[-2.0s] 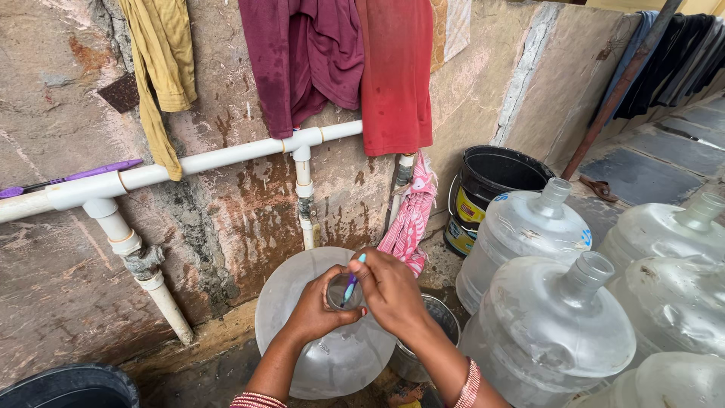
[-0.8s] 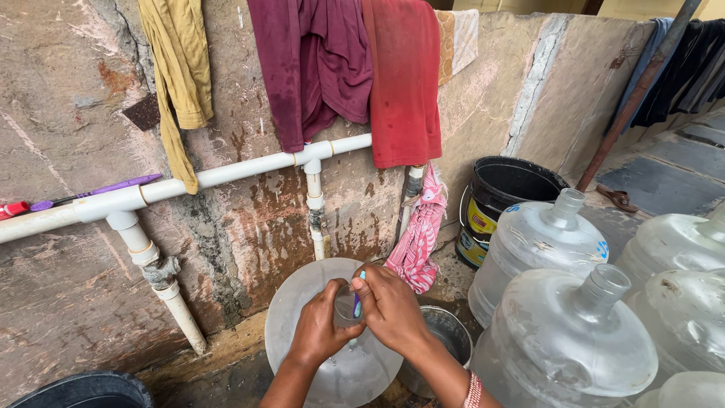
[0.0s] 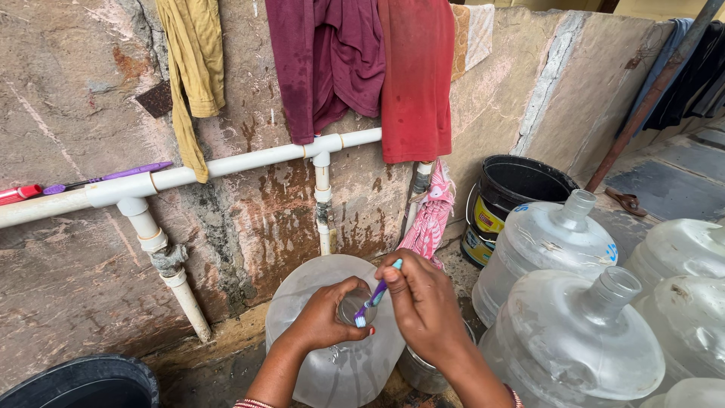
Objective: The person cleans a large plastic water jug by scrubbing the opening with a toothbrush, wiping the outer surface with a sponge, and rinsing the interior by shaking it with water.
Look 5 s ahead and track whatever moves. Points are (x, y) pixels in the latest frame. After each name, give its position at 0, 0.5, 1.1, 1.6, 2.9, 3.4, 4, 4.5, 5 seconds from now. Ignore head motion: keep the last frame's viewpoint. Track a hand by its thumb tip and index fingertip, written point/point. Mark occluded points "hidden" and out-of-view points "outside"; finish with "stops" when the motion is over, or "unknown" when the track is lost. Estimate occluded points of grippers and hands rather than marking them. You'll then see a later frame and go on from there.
large clear plastic water jug: (335, 333) (335, 336) (339, 334) (341, 327) (341, 332) (340, 331) (342, 331) (344, 330) (351, 327)
purple and teal toothbrush: (377, 294) (371, 298) (378, 316) (363, 297) (374, 298) (370, 301) (376, 302) (381, 300) (383, 290)
left hand: (369, 337)/(366, 295) (368, 335)/(365, 295) (369, 334)/(369, 295) (379, 316)/(359, 276) (370, 342)/(369, 292) (368, 341)/(368, 292) (365, 345)/(367, 297) (367, 341)/(368, 290) (375, 331)/(366, 284)
right hand: (390, 270)/(387, 279) (383, 281)/(382, 287) (371, 279)/(376, 288) (357, 283)/(362, 284) (380, 273)/(380, 283) (370, 280)/(374, 285) (381, 280)/(381, 293) (386, 279)/(386, 289) (392, 264)/(389, 275)

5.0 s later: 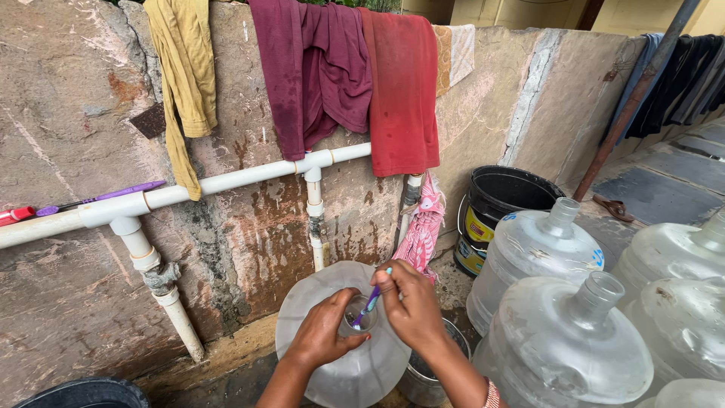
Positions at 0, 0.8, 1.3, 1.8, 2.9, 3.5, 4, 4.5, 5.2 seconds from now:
large clear plastic water jug: (343, 337) (341, 340) (348, 338) (338, 339) (336, 340) (333, 334) (327, 336) stops
purple and teal toothbrush: (373, 298) (361, 307) (368, 307) (368, 307) (355, 318) (364, 307) (359, 305) (356, 310) (374, 301)
left hand: (367, 340)/(357, 293) (359, 347)/(363, 292) (379, 336)/(358, 290) (363, 354)/(367, 299) (367, 343)/(367, 297) (364, 335)/(352, 294) (369, 346)/(358, 296) (367, 342)/(358, 306) (364, 333)/(349, 290)
right hand: (381, 272)/(379, 283) (359, 286)/(367, 296) (366, 281)/(379, 292) (375, 278)/(377, 287) (348, 298)/(355, 301) (367, 285)/(367, 295) (361, 280)/(364, 291) (354, 288)/(357, 298) (390, 279)/(386, 291)

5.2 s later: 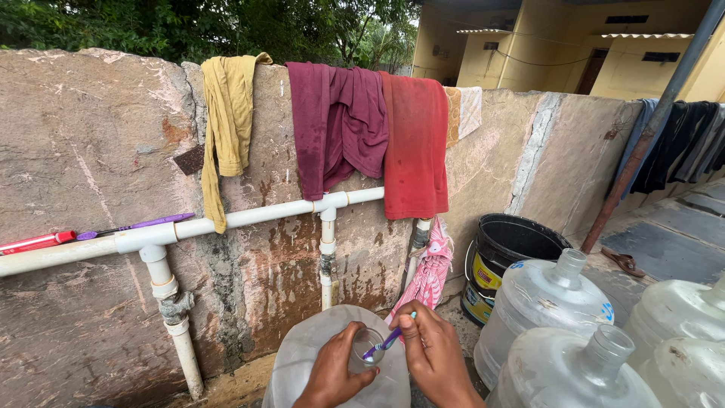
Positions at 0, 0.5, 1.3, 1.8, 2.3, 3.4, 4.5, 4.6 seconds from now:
large clear plastic water jug: (338, 368) (346, 370) (344, 361) (334, 356) (336, 347) (338, 367) (350, 360) (351, 360)
purple and teal toothbrush: (390, 338) (387, 348) (369, 349) (373, 355) (372, 359) (373, 358) (388, 339) (398, 338)
left hand: (375, 373)/(362, 329) (384, 400)/(380, 351) (382, 366)/(362, 324) (377, 386)/(376, 332) (371, 351)/(368, 347) (382, 395)/(377, 334) (388, 369)/(376, 328) (384, 374)/(373, 332)
right hand: (406, 316)/(401, 328) (401, 320)/(396, 333) (365, 336)/(369, 339) (370, 335)/(372, 341) (369, 337)/(371, 342) (367, 338)/(370, 339) (389, 320)/(389, 328) (414, 316)/(408, 329)

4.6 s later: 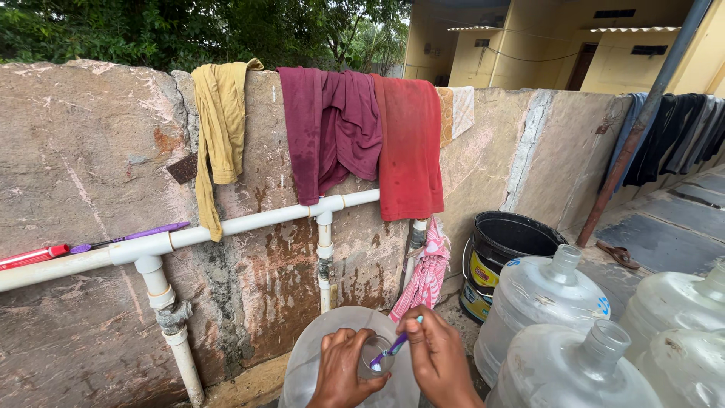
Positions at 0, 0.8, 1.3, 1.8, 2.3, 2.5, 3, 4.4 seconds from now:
large clear plastic water jug: (351, 366) (337, 383) (344, 383) (350, 380) (346, 390) (345, 388) (344, 383) (327, 370)
purple and teal toothbrush: (397, 343) (370, 357) (370, 361) (375, 344) (385, 352) (382, 354) (378, 354) outside
left hand: (385, 379)/(373, 337) (368, 390)/(368, 341) (369, 396)/(373, 344) (388, 381)/(376, 330) (376, 403)/(381, 345) (371, 396)/(380, 344) (361, 392)/(375, 343) (342, 373)/(339, 344)
right hand: (412, 321)/(406, 333) (363, 338)/(370, 342) (360, 341)/(368, 348) (369, 336)/(378, 342) (389, 323)/(389, 336) (383, 330)/(389, 339) (379, 329)/(380, 340) outside

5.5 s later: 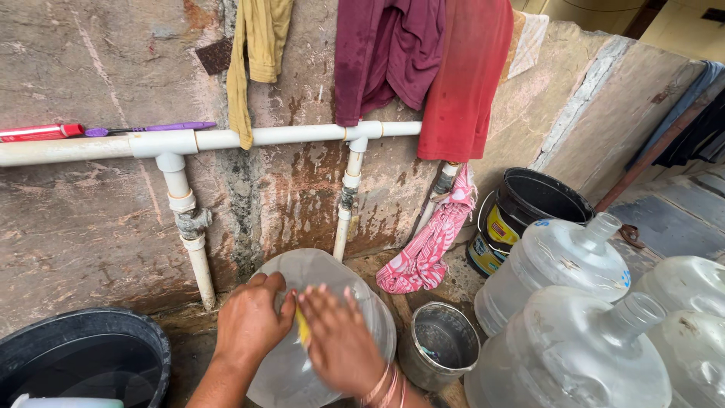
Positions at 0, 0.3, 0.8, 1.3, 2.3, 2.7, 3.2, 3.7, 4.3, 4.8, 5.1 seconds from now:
large clear plastic water jug: (312, 329) (324, 336) (332, 332) (318, 335) (325, 341) (320, 343) (315, 344) (314, 346) (316, 344) (318, 344) (321, 348)
yellow sponge: (304, 324) (307, 283) (313, 371) (350, 346) (374, 336) (416, 352) (413, 368) (412, 371) (418, 353) (401, 351) (334, 298)
left hand: (291, 295)/(279, 291) (301, 326)/(296, 320) (300, 318)/(292, 312) (263, 297)/(246, 294) (268, 303)/(245, 300) (250, 315)/(236, 309) (249, 306)/(233, 304) (244, 308)/(227, 308) (252, 303)/(230, 298) (258, 306)/(238, 294) (260, 303)/(238, 294)
right hand: (315, 341)/(308, 299) (315, 291)/(309, 267) (321, 364)/(321, 338) (357, 354)/(357, 321) (385, 354)/(383, 323) (417, 358)/(421, 342) (432, 352)/(408, 356) (404, 378)/(420, 363) (427, 347)/(415, 349) (411, 348)/(405, 333) (346, 305)/(340, 285)

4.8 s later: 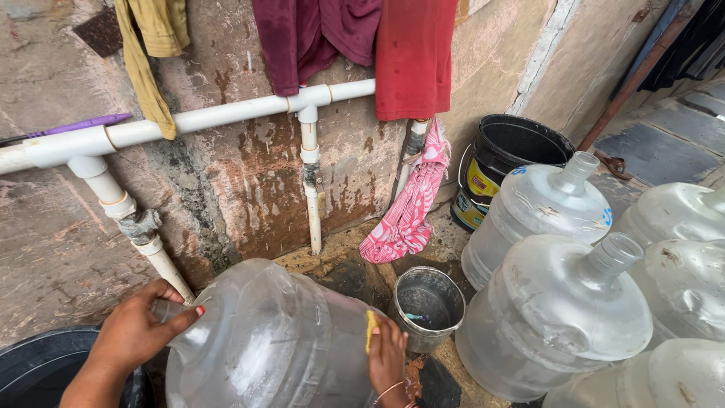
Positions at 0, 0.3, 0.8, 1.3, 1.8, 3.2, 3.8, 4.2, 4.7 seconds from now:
yellow sponge: (372, 330) (286, 292) (252, 327) (273, 376) (391, 341) (310, 335) (331, 320) (359, 316) (284, 326)
left hand: (198, 315)/(176, 305) (198, 312)/(174, 305) (196, 306)/(173, 298) (192, 305)/(169, 304) (188, 304)/(163, 307) (183, 308)/(129, 309) (190, 305)/(156, 306) (201, 308)/(178, 295) (209, 299)/(189, 288)
right hand: (378, 328)/(373, 313) (295, 299)/(291, 277) (253, 356)/(255, 316) (262, 404)/(282, 346) (392, 340)/(401, 325) (314, 358)/(325, 324) (335, 352)/(337, 316) (357, 327)/(361, 302) (293, 367)/(290, 307)

